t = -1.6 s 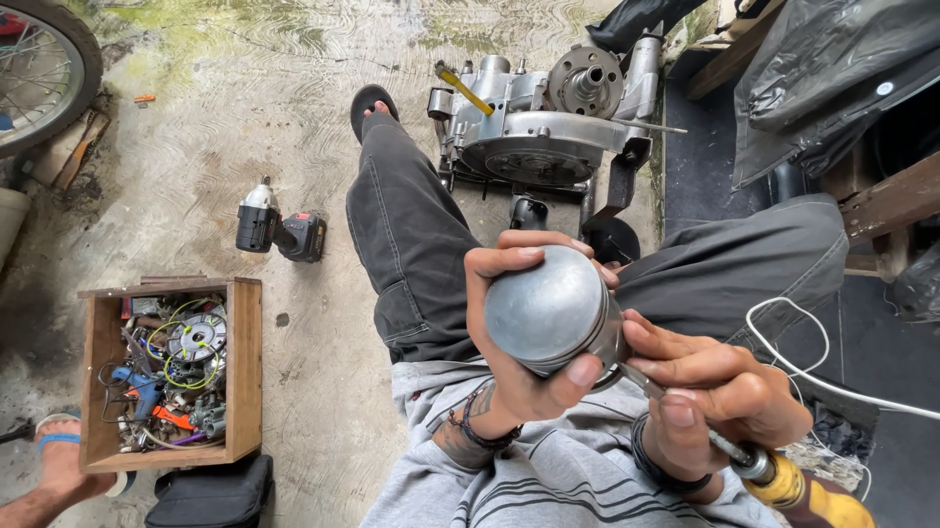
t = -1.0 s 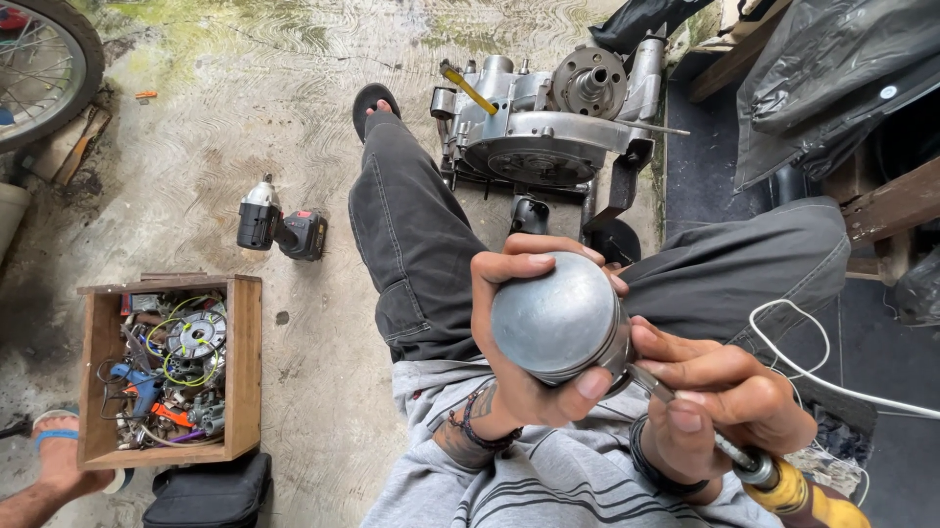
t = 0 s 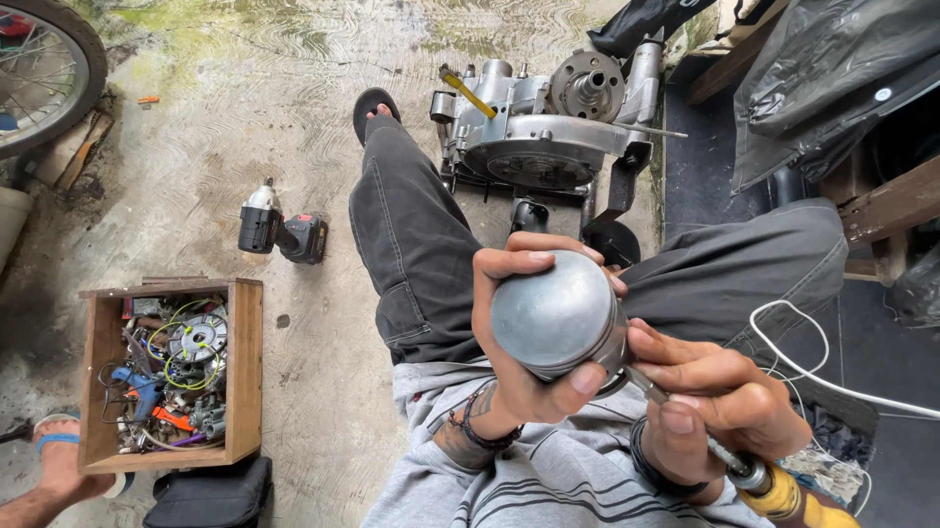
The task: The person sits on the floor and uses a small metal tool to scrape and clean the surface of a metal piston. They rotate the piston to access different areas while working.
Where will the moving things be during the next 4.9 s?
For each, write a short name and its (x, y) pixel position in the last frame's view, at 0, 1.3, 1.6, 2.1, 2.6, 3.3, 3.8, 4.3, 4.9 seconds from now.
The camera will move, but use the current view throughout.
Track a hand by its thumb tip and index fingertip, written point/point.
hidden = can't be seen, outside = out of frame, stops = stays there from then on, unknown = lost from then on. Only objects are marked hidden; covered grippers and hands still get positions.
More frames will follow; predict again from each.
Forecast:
silver metal piston: (560, 321) (564, 323) (564, 321) (570, 320) (583, 312) (604, 317) (600, 333) (612, 354) (582, 375)
flathead screwdriver with yellow and red handle: (746, 471) (745, 474) (745, 471) (749, 471) (754, 470) (770, 473) (777, 470) (798, 487) (764, 492)
left hand: (592, 370)/(548, 262) (595, 375)/(552, 268) (593, 373)/(554, 262) (599, 372)/(560, 263) (610, 359)/(572, 256) (642, 371)/(594, 260) (621, 419)/(586, 283) (631, 429)/(598, 302) (616, 438)/(569, 328)
right hand: (676, 404)/(684, 415) (681, 413)/(692, 416) (677, 414)/(687, 412) (682, 410)/(688, 411) (678, 404)/(685, 414) (698, 393)/(709, 412) (701, 400)/(708, 402) (723, 415)/(733, 422) (681, 419)/(698, 436)

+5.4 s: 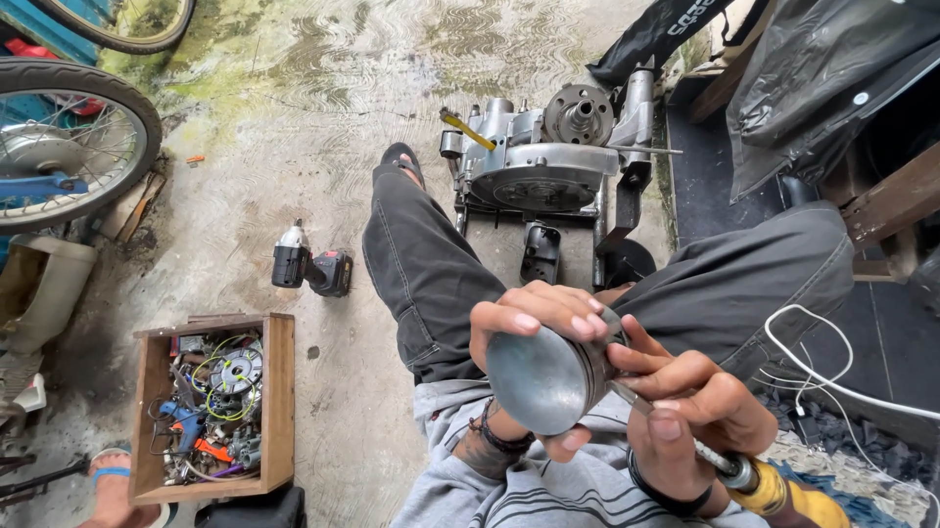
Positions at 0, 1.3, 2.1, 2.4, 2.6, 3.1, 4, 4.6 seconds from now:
silver metal piston: (552, 370) (569, 353) (541, 379) (539, 370) (539, 375) (544, 372) (544, 334) (576, 338)
flathead screwdriver with yellow and red handle: (734, 469) (757, 465) (732, 472) (727, 467) (723, 476) (723, 474) (739, 460) (789, 461)
left hand: (577, 442)/(529, 329) (559, 388)/(582, 298) (571, 471)/(501, 388) (569, 445)/(500, 386) (576, 449)/(493, 390) (580, 442)/(497, 382) (524, 393)/(502, 298) (515, 329)/(591, 232)
right hand: (663, 414)/(666, 419) (665, 412)/(675, 418) (662, 422)/(658, 424) (655, 406)/(658, 423) (654, 424)/(659, 440) (654, 421)/(665, 435) (672, 419)/(677, 429) (704, 411)/(719, 405)

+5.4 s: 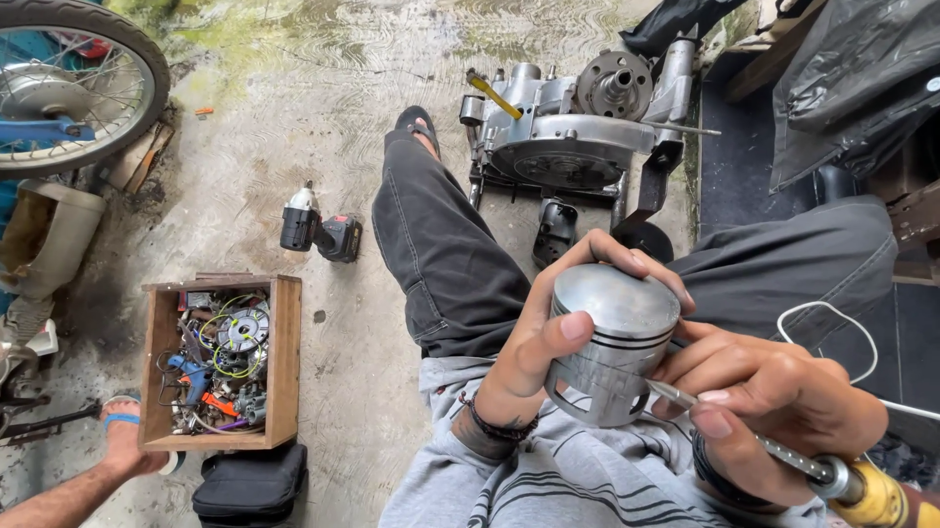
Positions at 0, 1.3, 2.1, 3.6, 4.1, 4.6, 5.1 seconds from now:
silver metal piston: (609, 345) (611, 351) (597, 354) (603, 365) (594, 368) stops
flathead screwdriver with yellow and red handle: (811, 469) (822, 465) (795, 462) (788, 477) (775, 472) stops
left hand: (585, 321)/(636, 280) (522, 376)/(624, 274) (548, 382)/(599, 286) (561, 401)/(613, 301) (540, 401)/(599, 301) (544, 400)/(603, 301) (532, 399)/(599, 304)
right hand: (710, 406)/(721, 403) (732, 398)/(736, 408) (709, 405)/(718, 412) (712, 427)/(721, 426) (712, 437)/(714, 430) (710, 429)/(713, 425) (709, 439)/(713, 431)

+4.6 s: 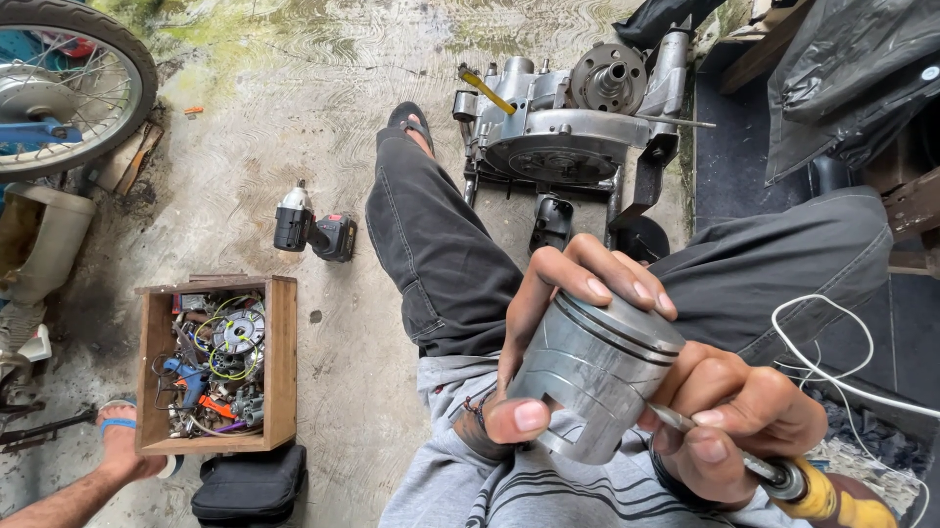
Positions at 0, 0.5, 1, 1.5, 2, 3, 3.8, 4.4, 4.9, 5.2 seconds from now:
silver metal piston: (595, 374) (589, 379) (595, 375) (593, 374) (594, 373) (585, 358) (577, 307) (559, 300) (562, 284) (586, 318)
flathead screwdriver with yellow and red handle: (775, 475) (772, 474) (775, 491) (773, 483) (778, 483) (756, 476) (763, 421) (697, 287) (791, 319) (859, 385)
left hand: (541, 407)/(599, 304) (528, 406)/(596, 308) (536, 401)/(604, 303) (545, 409)/(602, 306) (551, 415)/(608, 311) (533, 385)/(597, 287) (500, 291)/(596, 222) (501, 329)/(530, 233) (537, 339)/(504, 195) (570, 370)/(541, 264)
right hand: (709, 432)/(712, 428) (709, 443)/(713, 434) (708, 443)/(712, 435) (703, 436)/(711, 428) (710, 432)/(719, 430) (693, 416)/(697, 415) (705, 318)/(727, 318) (641, 257)/(607, 274) (718, 243)/(713, 245) (835, 363)/(753, 294)

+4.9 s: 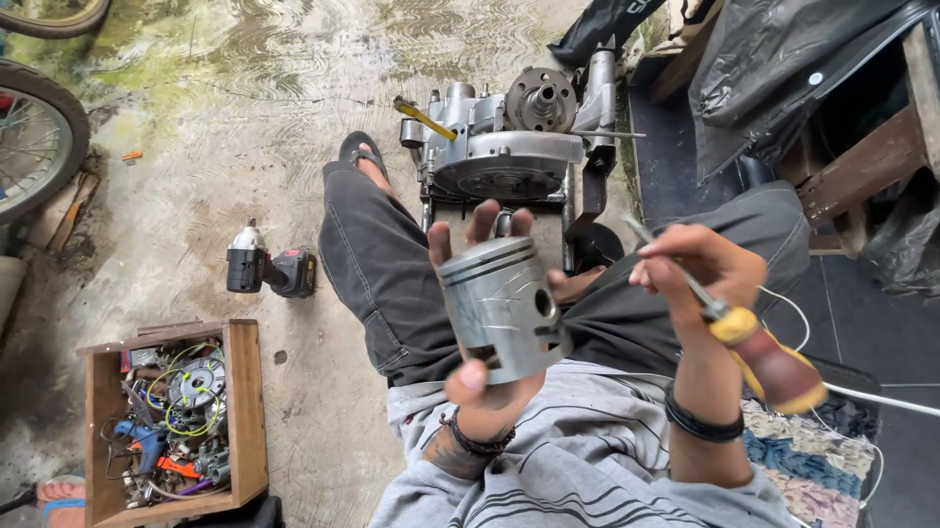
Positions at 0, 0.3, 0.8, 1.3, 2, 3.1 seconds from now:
silver metal piston: (501, 309) (523, 341) (490, 406) (505, 379) (511, 376) (506, 401)
flathead screwdriver with yellow and red handle: (720, 315) (771, 373) (690, 467) (711, 454) (706, 464) (704, 462)
left hand: (481, 366)/(439, 229) (513, 393)/(477, 293) (495, 472)/(420, 384) (568, 438)/(411, 371) (540, 472)/(476, 392) (532, 497)/(485, 438)
right hand: (648, 252)/(644, 254) (748, 356)/(675, 299) (599, 440)/(610, 426) (629, 414)/(631, 409) (623, 410)/(629, 412) (624, 418)/(637, 418)

